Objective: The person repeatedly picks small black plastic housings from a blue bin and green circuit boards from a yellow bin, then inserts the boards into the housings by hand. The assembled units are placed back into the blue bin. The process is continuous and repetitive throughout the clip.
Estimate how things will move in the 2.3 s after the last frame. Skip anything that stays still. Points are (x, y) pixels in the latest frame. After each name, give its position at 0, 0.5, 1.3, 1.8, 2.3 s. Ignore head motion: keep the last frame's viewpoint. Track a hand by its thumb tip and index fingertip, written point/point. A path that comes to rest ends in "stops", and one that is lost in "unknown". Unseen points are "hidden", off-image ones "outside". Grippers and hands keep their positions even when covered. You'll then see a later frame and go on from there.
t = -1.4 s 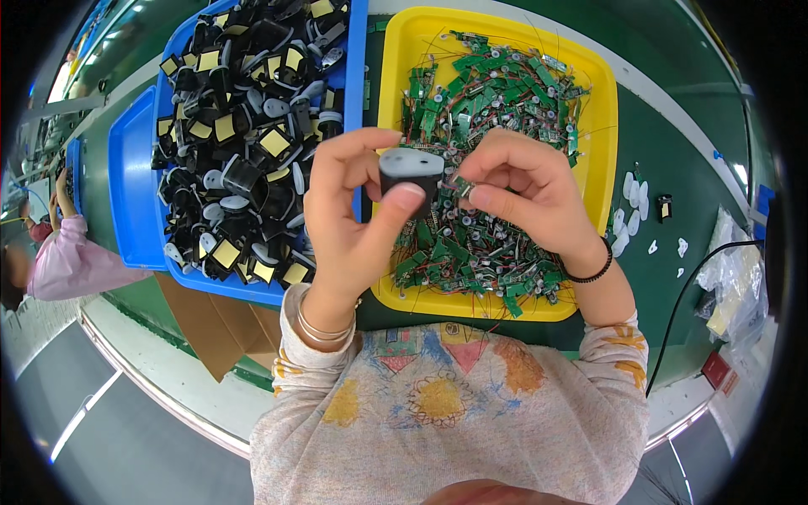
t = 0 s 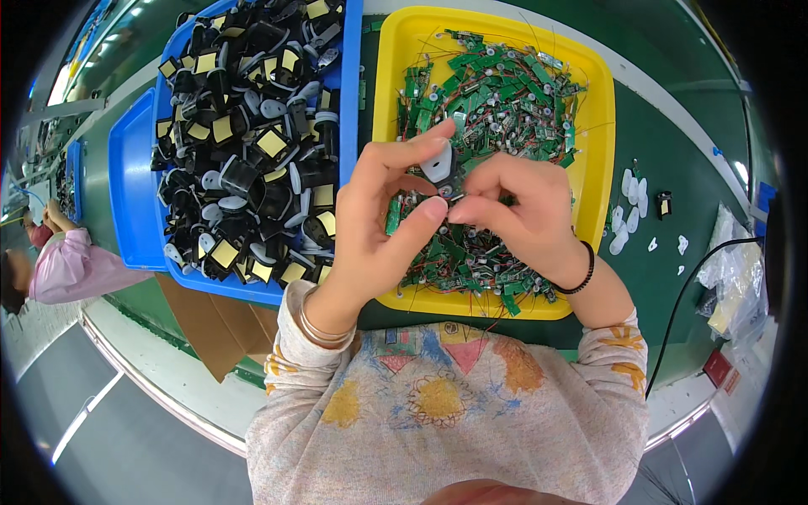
black plastic housing with grey cap: (439, 170) (439, 173) (502, 6) outside hidden
black plastic housing with grey cap: hidden hidden hidden (302, 103) (392, 111)
left hand: (445, 204)/(435, 140) (436, 205)/(434, 146) (369, 137)/(338, 100) (317, 102)/(296, 87) (404, 146)/(358, 85)
right hand: (451, 217)/(470, 198) (448, 224)/(469, 200) (524, 32)/(527, 25) outside (522, 86)/(511, 70)

